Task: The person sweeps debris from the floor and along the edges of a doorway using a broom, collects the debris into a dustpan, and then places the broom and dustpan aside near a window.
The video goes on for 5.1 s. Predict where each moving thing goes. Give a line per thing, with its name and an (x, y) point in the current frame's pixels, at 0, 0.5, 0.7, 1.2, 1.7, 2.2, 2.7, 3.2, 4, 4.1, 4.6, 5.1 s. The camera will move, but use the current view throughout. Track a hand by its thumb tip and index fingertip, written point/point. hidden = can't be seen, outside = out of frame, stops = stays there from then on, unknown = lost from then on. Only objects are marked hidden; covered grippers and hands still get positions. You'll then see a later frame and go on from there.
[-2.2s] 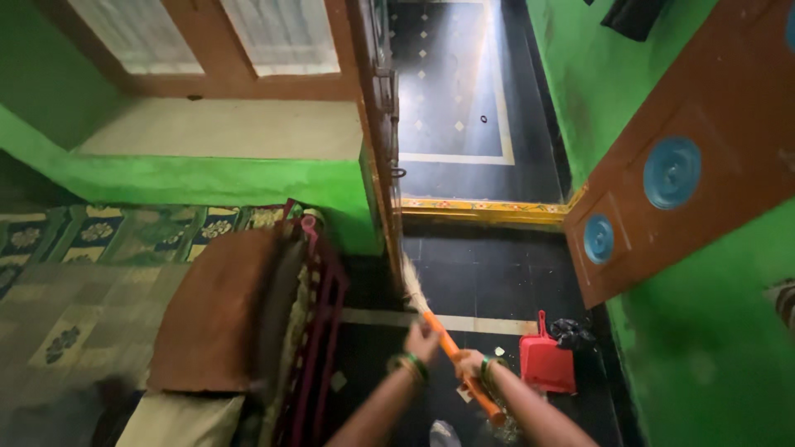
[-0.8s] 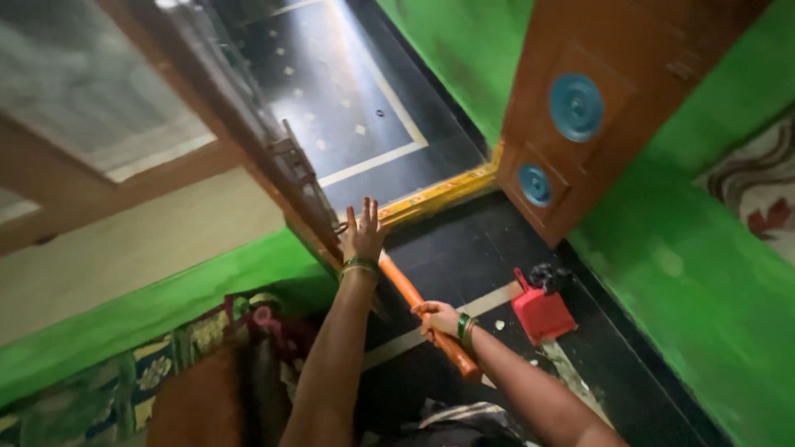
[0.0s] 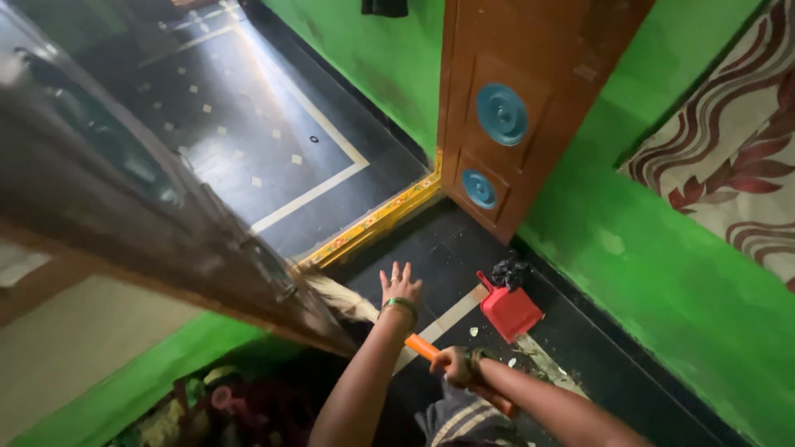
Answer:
grass broom with orange handle: (407, 338) (469, 232) (485, 238) (415, 265) (492, 306) (417, 330) (510, 351) (459, 397) outside outside outside outside
left hand: (413, 299)/(418, 281) (409, 295)/(414, 275) (412, 300)/(418, 279) (401, 307)/(407, 290) (393, 323)/(404, 301) (411, 324)/(417, 307) (409, 350)/(423, 327) (443, 391)/(456, 372) outside/(492, 438) outside/(492, 441) outside outside
right hand: (450, 373)/(431, 367) (481, 282)/(468, 270) (477, 282)/(473, 268) (419, 320)/(413, 306) (462, 346)/(465, 330) (423, 378)/(416, 359) (485, 415)/(491, 390) outside outside outside outside outside

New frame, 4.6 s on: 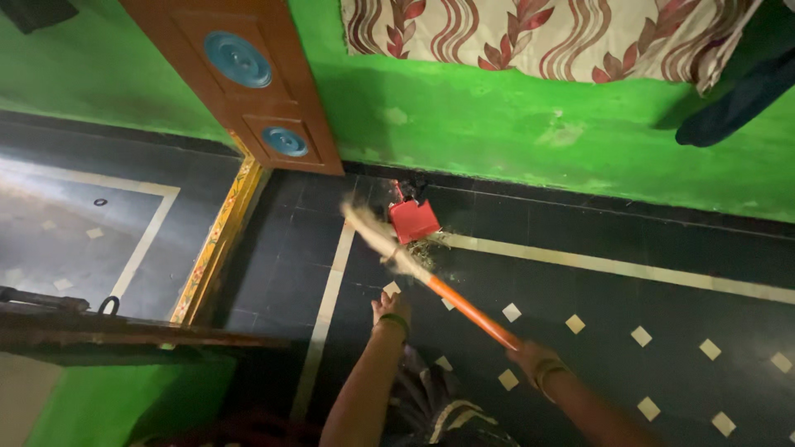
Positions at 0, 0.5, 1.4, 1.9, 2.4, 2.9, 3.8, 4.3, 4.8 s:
grass broom with orange handle: (437, 284) (463, 276) (410, 268) (346, 266) (323, 188) (291, 74) (336, 123) (343, 136) (284, 43)
brown wooden door panel with blue discs: (236, 58) (236, 58) (236, 58) (236, 58) (236, 58) outside outside (70, 16) (72, 4)
left hand: (403, 318)/(402, 300) (389, 330)/(387, 311) (377, 296)/(370, 279) (340, 292)/(338, 278) (283, 230)/(282, 215) (301, 35)/(264, 3) outside/(156, 4) (133, 56)/(73, 48) (125, 45)/(67, 31)
right hand: (508, 349)/(515, 361) (521, 347)/(529, 354) (469, 326)/(480, 327) (399, 270)/(412, 256) (346, 221)/(356, 226) (350, 26)/(326, 50) (337, 97)/(334, 117) (341, 115)/(339, 126) (324, 38)/(319, 48)

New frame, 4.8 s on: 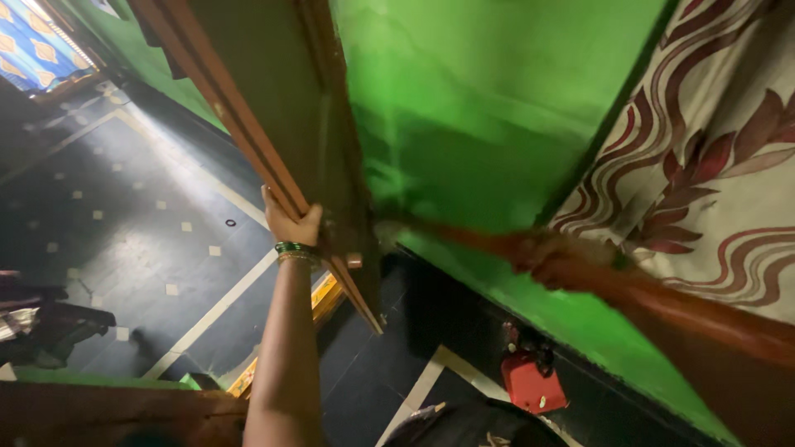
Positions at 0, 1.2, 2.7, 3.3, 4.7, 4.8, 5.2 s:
grass broom with orange handle: (478, 241) (429, 426) (430, 425) (403, 391) (296, 340) (327, 328) (178, 182)
brown wooden door panel with blue discs: (283, 130) (263, 137) (222, 202) stops
left hand: (314, 202)/(268, 180) (286, 204)/(244, 176) (395, 370)/(405, 369) (387, 399)/(418, 400) outside/(279, 383) (377, 439)/(308, 364) outside/(255, 379)
right hand: (532, 258)/(519, 262) outside outside outside outside outside (273, 444)/(287, 356)

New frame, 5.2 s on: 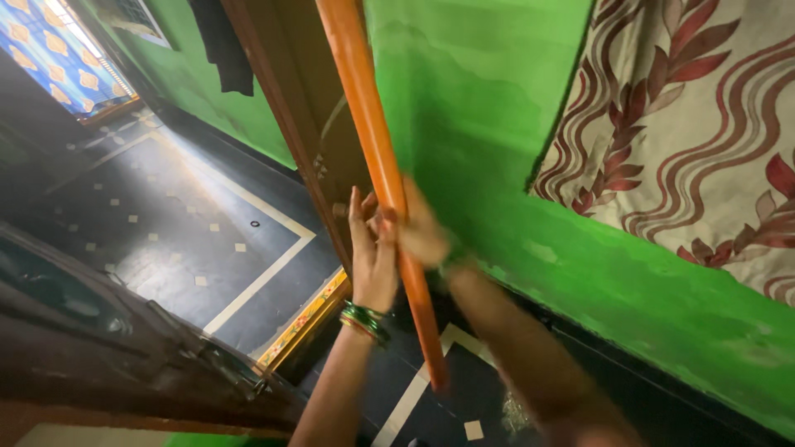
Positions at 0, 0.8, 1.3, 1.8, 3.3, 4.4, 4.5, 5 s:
grass broom with orange handle: (348, 43) outside (501, 7) (528, 310) (409, 348) (395, 346) (399, 336) (395, 321)
left hand: (389, 225)/(356, 193) (467, 181)/(438, 152) (468, 219)/(447, 190) (464, 285)/(451, 268) (390, 376)/(383, 358) (371, 395)/(364, 375) (374, 394)/(368, 373) (375, 396)/(370, 380)
right hand: (372, 217)/(379, 171) (414, 8)/outside (540, 94)/(547, 47) (593, 348)/(574, 317) (434, 422)/(446, 400) (418, 424)/(406, 407) (412, 416)/(401, 400) (402, 387)/(394, 374)

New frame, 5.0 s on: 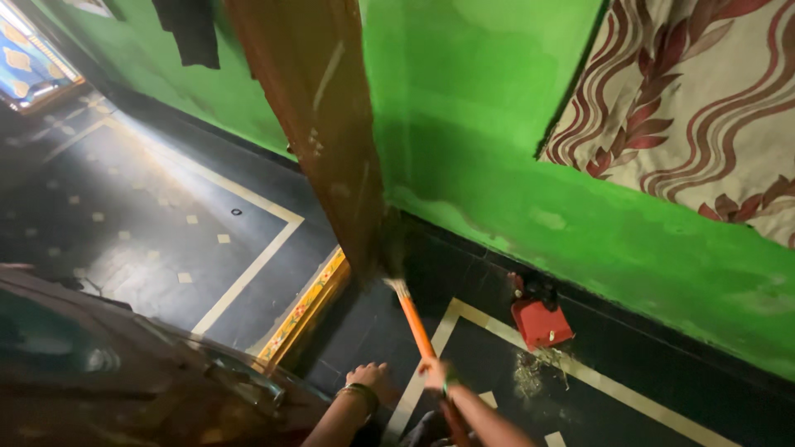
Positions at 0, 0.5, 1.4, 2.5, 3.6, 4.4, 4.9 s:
grass broom with orange handle: (407, 305) (406, 280) (447, 308) (437, 343) (564, 306) (582, 249) (565, 292)
left hand: (397, 388)/(389, 370) (380, 402)/(370, 386) (397, 411)/(383, 388) (427, 425)/(426, 398) (619, 387)/(605, 366) (633, 392)/(605, 367) (606, 388)/(583, 372)
right hand: (422, 374)/(412, 362) (398, 319)/(394, 308) (414, 368)/(414, 351) (451, 419)/(441, 400) outside (649, 379)/(665, 337) (655, 441)/(675, 393)

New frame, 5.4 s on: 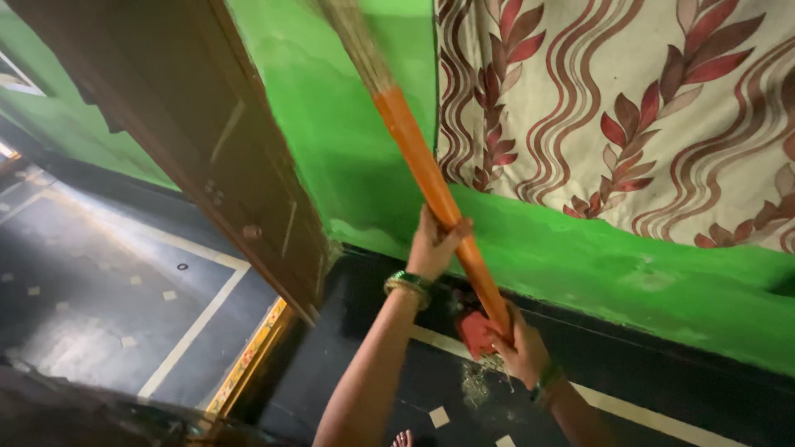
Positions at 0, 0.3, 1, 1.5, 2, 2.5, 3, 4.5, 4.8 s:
grass broom with orange handle: (397, 114) (350, 143) (414, 197) (372, 136) (268, 116) (82, 109) (50, 154) outside outside
left hand: (465, 225)/(447, 200) (406, 203)/(394, 191) (442, 225)/(452, 235) (412, 196)/(419, 199) (310, 193)/(335, 208) (254, 361)/(180, 284) (210, 401)/(135, 331) unknown
right hand: (488, 332)/(497, 294) (466, 321)/(476, 294) (502, 360)/(511, 347) (494, 339)/(493, 323) (381, 345)/(371, 285) (205, 324)/(195, 233) (87, 247)/(95, 173) outside outside

